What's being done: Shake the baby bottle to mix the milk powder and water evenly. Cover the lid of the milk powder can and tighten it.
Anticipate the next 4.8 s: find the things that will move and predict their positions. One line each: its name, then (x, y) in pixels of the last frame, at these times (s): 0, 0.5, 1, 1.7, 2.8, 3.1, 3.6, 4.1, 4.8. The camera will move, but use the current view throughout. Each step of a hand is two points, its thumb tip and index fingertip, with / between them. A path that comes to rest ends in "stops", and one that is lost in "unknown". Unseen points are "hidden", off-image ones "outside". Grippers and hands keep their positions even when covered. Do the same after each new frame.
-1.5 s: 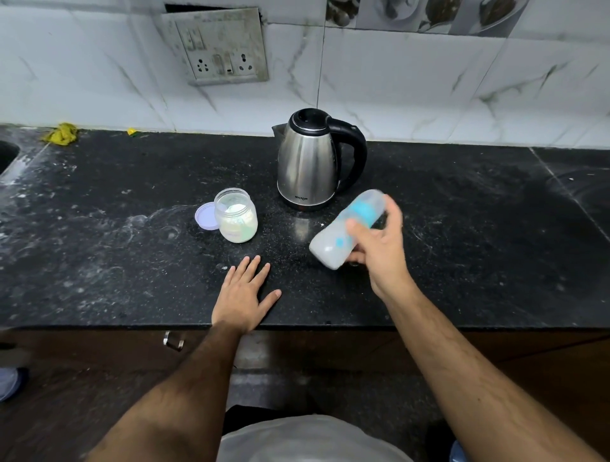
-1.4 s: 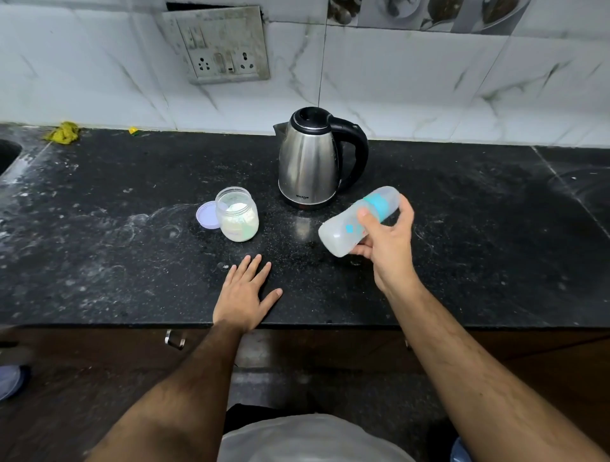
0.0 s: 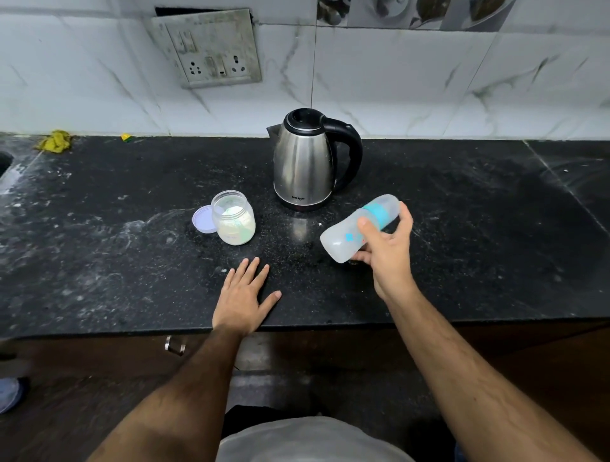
baby bottle with blue collar: (359, 228) (335, 248) (333, 235) (330, 216) (335, 204) stops
lavender jar lid: (204, 219) (204, 219) (204, 219) (204, 219) (204, 219) (204, 219) (204, 219) (206, 216) (218, 219)
left hand: (277, 289)/(265, 263) (277, 290)/(265, 263) (282, 257)/(285, 249) (311, 226)/(322, 211) (324, 219)/(328, 205) (308, 234)/(308, 222) (235, 247)/(239, 238) (205, 226)/(200, 206) (218, 229)/(216, 199)
right hand: (357, 222)/(387, 203) (332, 244)/(362, 210) (328, 244)/(337, 221) (326, 233)/(332, 204) (335, 224)/(337, 194) (338, 233)/(353, 215) (269, 237)/(275, 224) (229, 245)/(258, 203) (222, 231)/(243, 201)

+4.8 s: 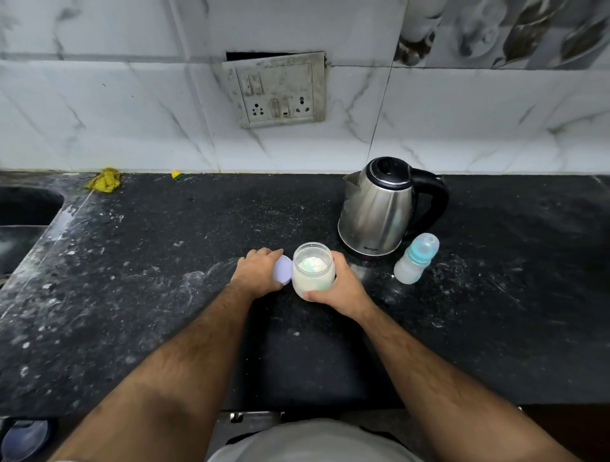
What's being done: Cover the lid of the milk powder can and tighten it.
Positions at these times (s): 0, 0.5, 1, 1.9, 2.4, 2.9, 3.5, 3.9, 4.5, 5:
clear milk powder jar: (314, 271) (349, 256) (359, 252) (351, 249) (351, 249) (349, 251) (346, 251) (353, 243) (342, 243) (341, 248)
lavender jar lid: (282, 270) (302, 218) (349, 209) (343, 213) (347, 212) (346, 214) (346, 213) (353, 206) (341, 205) (341, 210)
left hand: (285, 282)/(280, 247) (309, 212)/(296, 208) (358, 217)/(340, 188) (345, 225)/(337, 206) (331, 210)/(324, 195) (345, 215)/(332, 191) (359, 213)/(345, 187) (330, 203)/(328, 188) (361, 204)/(339, 188) (356, 212)/(350, 193)
right hand: (303, 295)/(319, 258) (336, 274)/(356, 240) (347, 264)/(365, 232) (341, 262)/(348, 237) (344, 263)/(350, 236) (340, 265)/(350, 235) (339, 261)/(341, 234) (346, 254)/(350, 228) (325, 273)/(345, 233) (328, 276)/(341, 238)

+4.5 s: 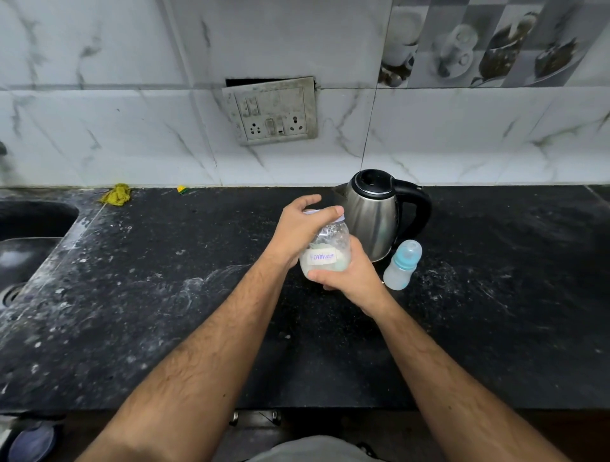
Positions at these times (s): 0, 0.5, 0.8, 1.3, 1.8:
clear milk powder jar: (325, 248) (324, 252) (326, 260) (334, 275) (338, 276)
lavender jar lid: (324, 213) (323, 217) (325, 229) (333, 248) (339, 259)
left hand: (340, 211)/(323, 198) (334, 218)/(332, 202) (330, 222)/(313, 203) (322, 262)/(323, 249) (328, 278)/(327, 255)
right hand: (308, 276)/(329, 239) (311, 279)/(325, 244) (312, 287)/(331, 249) (329, 289)/(340, 261) (332, 293)/(346, 259)

